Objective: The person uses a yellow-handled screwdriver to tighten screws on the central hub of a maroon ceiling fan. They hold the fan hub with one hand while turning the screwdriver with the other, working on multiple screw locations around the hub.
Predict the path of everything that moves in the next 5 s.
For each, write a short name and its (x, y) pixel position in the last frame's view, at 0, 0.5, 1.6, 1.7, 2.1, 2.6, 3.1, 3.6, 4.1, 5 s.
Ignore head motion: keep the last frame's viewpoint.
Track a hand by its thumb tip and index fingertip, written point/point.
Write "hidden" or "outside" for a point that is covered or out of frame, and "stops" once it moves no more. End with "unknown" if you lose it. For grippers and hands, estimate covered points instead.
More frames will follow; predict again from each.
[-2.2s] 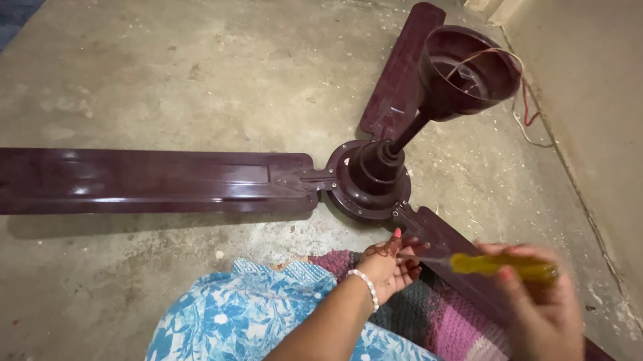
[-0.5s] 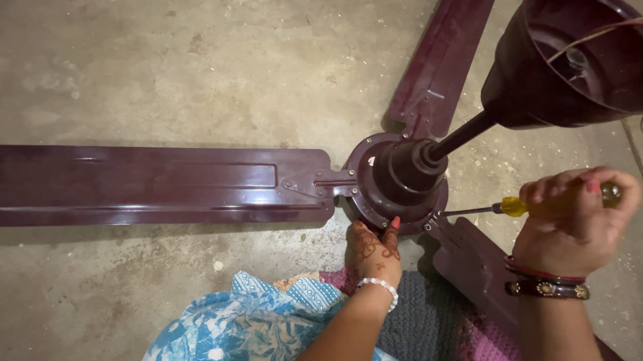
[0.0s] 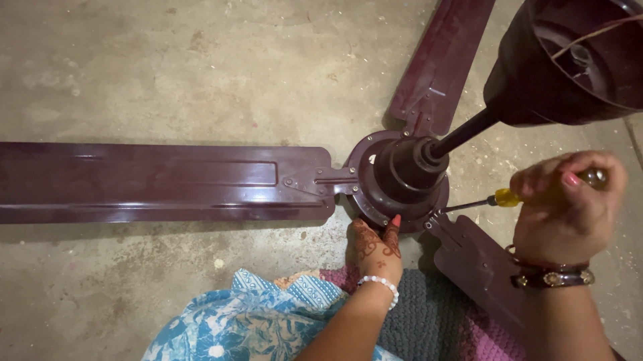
yellow-handled screwdriver: (508, 198) (518, 208) (511, 225) (513, 233) (534, 237) (518, 231) (490, 219) (496, 219) (511, 219) (513, 229)
left hand: (399, 219)/(372, 227) (396, 221)/(370, 233) (400, 224)/(347, 204) (399, 216)/(340, 194) stops
right hand: (568, 174)/(566, 184) (537, 216)/(540, 189) (511, 229)/(524, 229) (531, 252)/(530, 238) (543, 254)/(526, 226) (529, 247)/(509, 220) (520, 229)/(517, 223) (503, 222)/(517, 232) (521, 227)/(521, 226) (525, 241)/(507, 222)

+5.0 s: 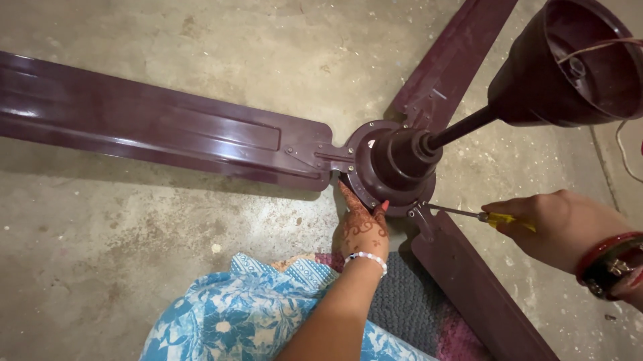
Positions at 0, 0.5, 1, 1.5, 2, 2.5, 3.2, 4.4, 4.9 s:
yellow-handled screwdriver: (494, 219) (492, 210) (475, 209) (474, 208) (477, 206) (478, 207) (523, 265) (504, 267) (504, 267)
maroon ceiling fan: (392, 166) (392, 166) (390, 164) (390, 164) (390, 165) (389, 164) (400, 164) (408, 155) (412, 155)
left hand: (382, 204)/(334, 181) (383, 204)/(334, 181) (380, 202)/(335, 180) (381, 207)/(335, 185) (381, 202)/(333, 180) (380, 201)/(334, 179) (390, 201)/(337, 177) (419, 242)/(397, 234) (442, 256)/(425, 249)
right hand: (505, 229)/(488, 213) (502, 219)/(488, 205) (500, 229)/(497, 217) (473, 212)/(484, 225) (473, 209)/(477, 209) (475, 212)/(479, 213) (528, 283)/(529, 255) (613, 340)/(620, 341) (605, 328)/(607, 329)

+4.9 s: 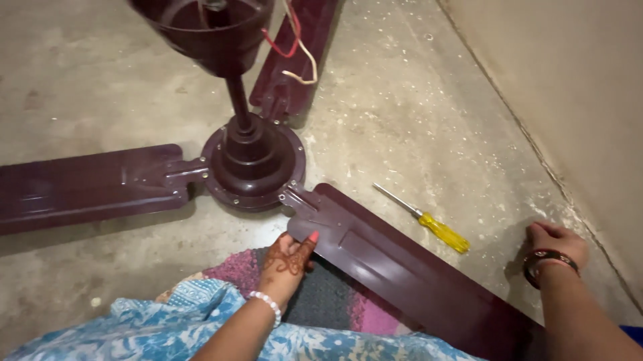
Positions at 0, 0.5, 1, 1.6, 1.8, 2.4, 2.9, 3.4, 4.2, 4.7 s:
maroon ceiling fan: (252, 162) (262, 173) (259, 174) (262, 173) (264, 175) stops
left hand: (317, 238)/(313, 236) (255, 209)/(253, 218) (258, 209)/(265, 227) (260, 210)/(258, 227) (269, 212)/(269, 231) (272, 205)/(265, 232) (275, 205)/(264, 220) (276, 207)/(264, 230) (274, 215)/(265, 234) (306, 245)/(300, 252)
right hand: (532, 227)/(537, 226) (417, 210)/(417, 210) (412, 218)/(418, 216) (416, 218)/(424, 218) (424, 209)/(429, 211) (419, 223)/(428, 223) (414, 211)/(421, 209) (415, 211)/(421, 209) (388, 201)/(388, 197) (325, 258)/(319, 241)

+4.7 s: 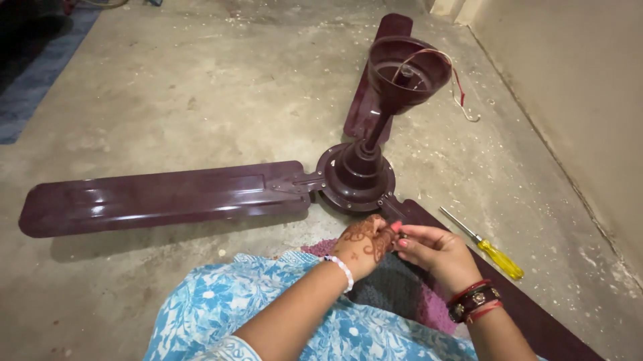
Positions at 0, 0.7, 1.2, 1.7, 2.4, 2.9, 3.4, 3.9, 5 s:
small metal screw: (399, 236) (385, 226) (381, 207) (372, 204) (370, 206) (369, 206) (368, 207) (369, 207) (375, 205)
left hand: (396, 228)/(386, 235) (381, 220)/(382, 218) (356, 225)/(352, 225) (354, 226)/(343, 222) (355, 229)/(341, 223) (355, 230)/(337, 224) (354, 230)/(339, 225) stops
right hand: (407, 243)/(401, 231) (394, 232)/(390, 224) (384, 210)/(385, 204) (374, 206)/(375, 199) (374, 208)/(370, 199) (373, 208)/(369, 201) (371, 210)/(369, 202) (370, 209)/(372, 204) (413, 208)/(412, 200)

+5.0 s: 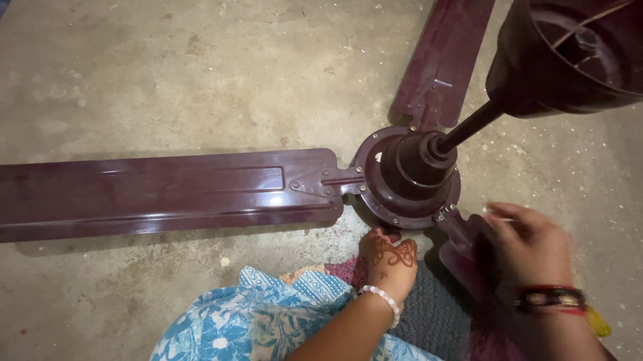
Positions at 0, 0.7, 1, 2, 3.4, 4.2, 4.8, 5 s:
yellow-handled screwdriver: (593, 318) (632, 280) outside outside (552, 232) (550, 219) (542, 219) (536, 219)
left hand: (411, 242)/(393, 230) (415, 239)/(411, 242) (454, 245)/(464, 249) (420, 232)/(409, 226) (411, 234)/(389, 217) (410, 233)/(402, 223) stops
right hand: (496, 225)/(495, 212) (608, 272)/(616, 266) outside outside (555, 217)/(583, 218) (551, 188)/(623, 139) (564, 195)/(615, 163) (557, 193)/(609, 162)

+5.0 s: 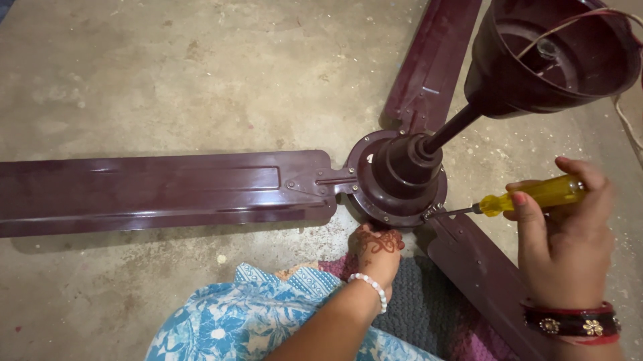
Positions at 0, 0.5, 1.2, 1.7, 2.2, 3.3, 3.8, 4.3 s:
yellow-handled screwdriver: (492, 206) (490, 206) (486, 207) (484, 201) (486, 198) (546, 219) (512, 230) (512, 230)
left hand: (396, 234)/(387, 224) (395, 234)/(387, 225) (396, 235)/(388, 225) (395, 236)/(384, 224) (394, 237)/(383, 225) (391, 233)/(363, 220) (393, 232)/(382, 225) (387, 230)/(372, 221)
right hand: (523, 190)/(564, 162) (517, 191)/(563, 161) (515, 196)/(550, 175) (527, 199)/(561, 152) (529, 194)/(571, 152) (536, 227)/(541, 208) (463, 228)/(465, 217) (423, 219)/(424, 211)

